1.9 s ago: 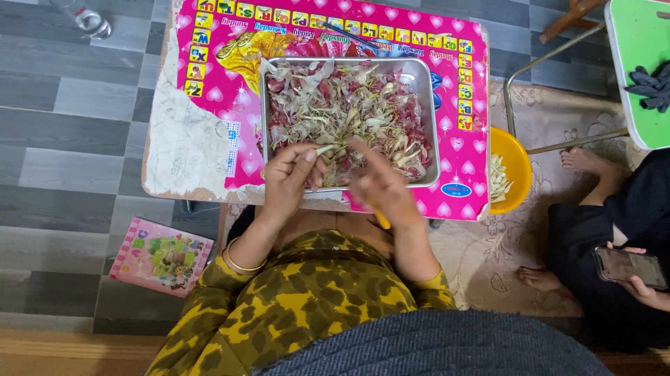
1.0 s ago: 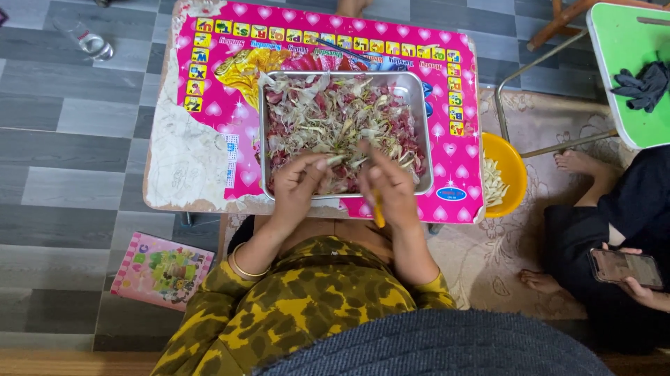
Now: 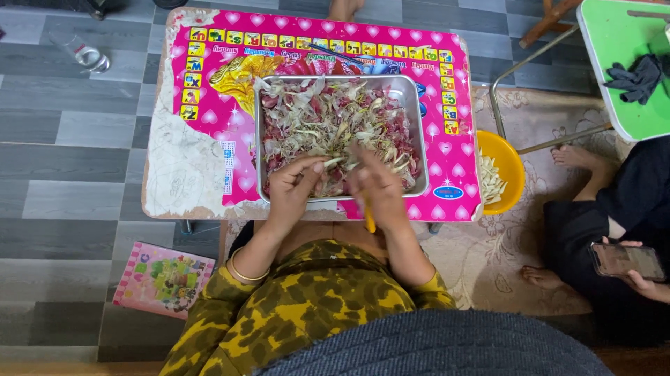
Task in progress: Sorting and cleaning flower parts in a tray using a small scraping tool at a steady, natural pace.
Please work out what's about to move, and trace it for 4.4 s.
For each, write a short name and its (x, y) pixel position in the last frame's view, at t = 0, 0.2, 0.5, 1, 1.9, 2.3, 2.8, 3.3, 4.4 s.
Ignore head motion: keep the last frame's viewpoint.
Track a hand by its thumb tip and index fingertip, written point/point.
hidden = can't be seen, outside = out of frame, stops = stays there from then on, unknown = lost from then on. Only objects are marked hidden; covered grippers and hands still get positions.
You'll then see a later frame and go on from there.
yellow-handled knife: (363, 192) (396, 177) (366, 173) (363, 172) (351, 190) (393, 191) (394, 188) (395, 180) (380, 201)
left hand: (321, 165)/(328, 159) (315, 163)/(319, 147) (318, 163)/(323, 152) (319, 165)/(323, 152) (325, 171)/(321, 155) (325, 170)/(322, 159) (334, 173)/(327, 167) (329, 169)/(320, 168) (329, 171)/(310, 160)
right hand: (365, 171)/(352, 145) (403, 168)/(398, 134) (372, 162)/(364, 134) (368, 162)/(353, 142) (342, 186)/(330, 156) (395, 175)/(389, 143) (397, 175)/(390, 144) (398, 169)/(397, 137) (377, 176)/(371, 145)

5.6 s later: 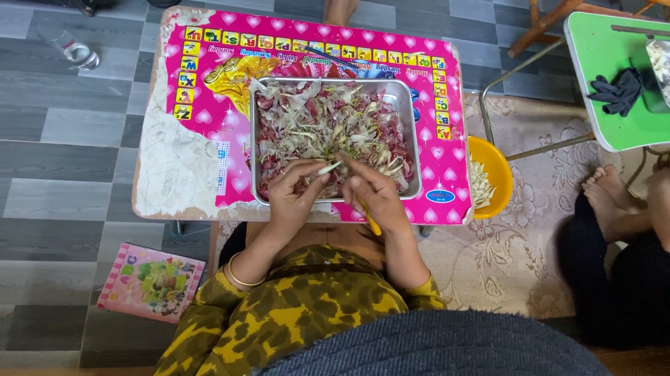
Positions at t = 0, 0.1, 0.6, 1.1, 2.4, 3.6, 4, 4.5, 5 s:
yellow-handled knife: (355, 195) (367, 182) (371, 175) (371, 173) (389, 191) (361, 206) (364, 191) (352, 196) (362, 200)
left hand: (330, 174)/(327, 166) (328, 173)/(325, 165) (324, 169)/(325, 161) (315, 167)/(321, 154) (318, 173)/(326, 166) (316, 172)/(313, 151) (309, 163)/(315, 171) (322, 172)/(318, 156) (315, 167)/(317, 155)
right hand: (356, 179)/(343, 156) (370, 171)/(354, 147) (373, 159)/(352, 144) (376, 164)/(352, 148) (389, 171)/(376, 144) (354, 184)/(344, 155) (365, 177)/(358, 151) (348, 180)/(337, 160) (360, 182)/(348, 152)

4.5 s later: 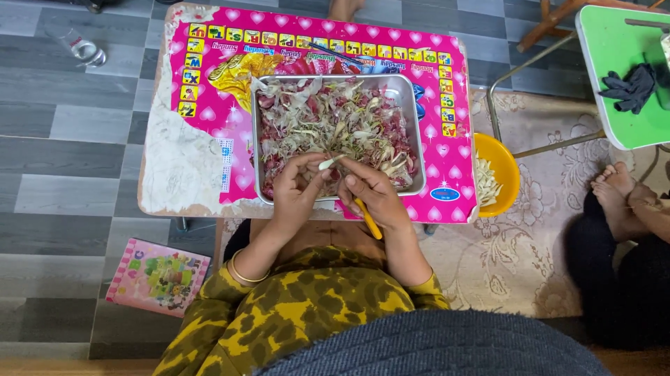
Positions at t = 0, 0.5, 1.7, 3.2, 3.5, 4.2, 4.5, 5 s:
yellow-handled knife: (353, 194) (363, 199) (365, 183) (350, 193) (365, 181) (357, 188) (377, 171) (376, 179)
left hand: (323, 170)/(319, 154) (316, 166)/(318, 153) (311, 165)/(318, 161) (323, 165)/(324, 155) (294, 156)/(307, 178) (325, 169)/(326, 150) (320, 164)/(323, 150) (322, 164)/(325, 151)
right hand: (349, 178)/(339, 158) (361, 180)/(350, 150) (368, 164)/(356, 140) (347, 179)/(334, 153) (370, 169)/(361, 145) (352, 176)/(340, 155) (380, 156)/(368, 131) (380, 157)/(371, 132)

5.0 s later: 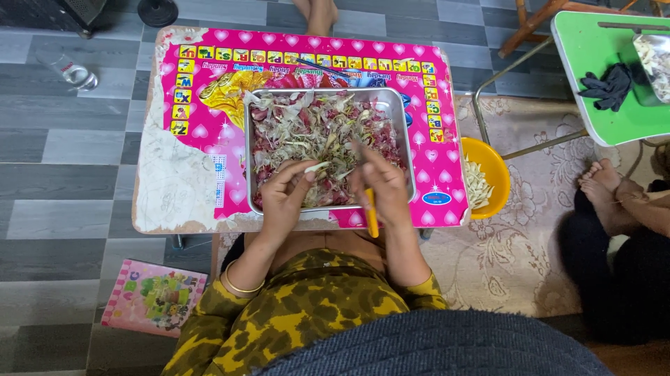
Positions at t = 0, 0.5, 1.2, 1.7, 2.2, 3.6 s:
yellow-handled knife: (366, 186) (360, 194) (338, 207) (340, 208) (357, 203) (377, 190)
left hand: (313, 174)/(315, 161) (314, 176)/(315, 168) (312, 174)/(312, 167) (315, 174)/(313, 163) (317, 175)/(302, 151) (317, 176)/(302, 152)
right hand: (369, 165)/(359, 141) (361, 176)/(350, 149) (329, 195)/(319, 164) (333, 192)/(326, 158) (352, 185)/(340, 155) (379, 169)/(372, 142)

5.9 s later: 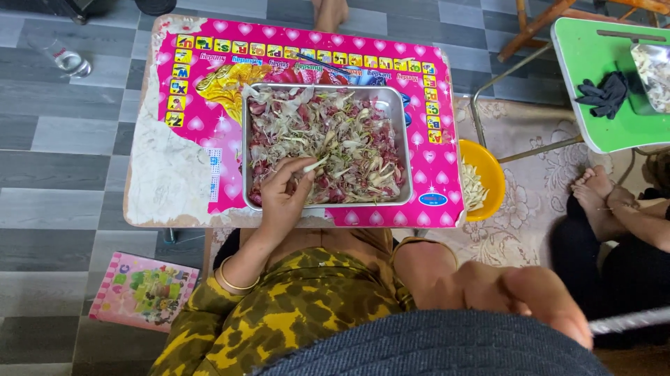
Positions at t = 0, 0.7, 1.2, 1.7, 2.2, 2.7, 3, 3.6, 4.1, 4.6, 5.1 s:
yellow-handled knife: hidden (339, 207) (378, 193) (367, 182) (370, 192) (349, 194) (370, 179) (345, 189) (359, 192) (357, 181) (340, 193)
left hand: (311, 169)/(316, 158) (313, 171)/(299, 149) (312, 173)/(309, 155) (316, 176)/(298, 143) (318, 177)/(294, 142) (319, 177)/(295, 141) (315, 174)/(299, 146) (319, 172)/(314, 160) (318, 174)/(306, 150) (316, 172)/(305, 150) (311, 172)/(296, 144)

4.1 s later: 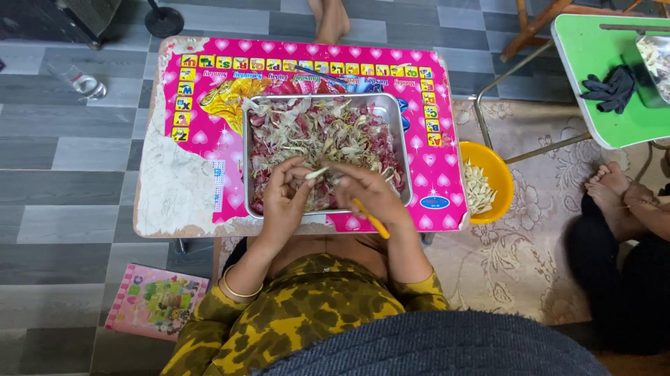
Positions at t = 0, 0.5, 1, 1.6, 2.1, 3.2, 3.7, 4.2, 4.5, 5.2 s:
yellow-handled knife: (352, 196) (350, 186) (334, 198) (341, 191) (337, 193) (362, 178) (348, 183) (334, 191) (392, 173) (348, 184)
pale flower bud: (315, 173) (312, 172) (306, 174) (311, 170) (309, 170) (307, 164) (305, 163) (304, 167) stops
left hand: (312, 180)/(299, 157) (309, 178)/(298, 157) (305, 178)/(289, 151) (305, 177)/(297, 153) (308, 177)/(301, 154) (309, 173)/(309, 161) (304, 171)/(301, 154) (306, 174)/(303, 163) (301, 172)/(300, 163) (299, 172)/(286, 152)
right hand: (346, 177)/(330, 159) (354, 164)/(339, 142) (329, 184)/(313, 165) (342, 181)/(329, 159) (336, 185)/(322, 164) (364, 159)/(359, 135) (351, 165)/(334, 148) (332, 178)/(315, 161) (400, 157)/(383, 130) (347, 167)/(331, 150)

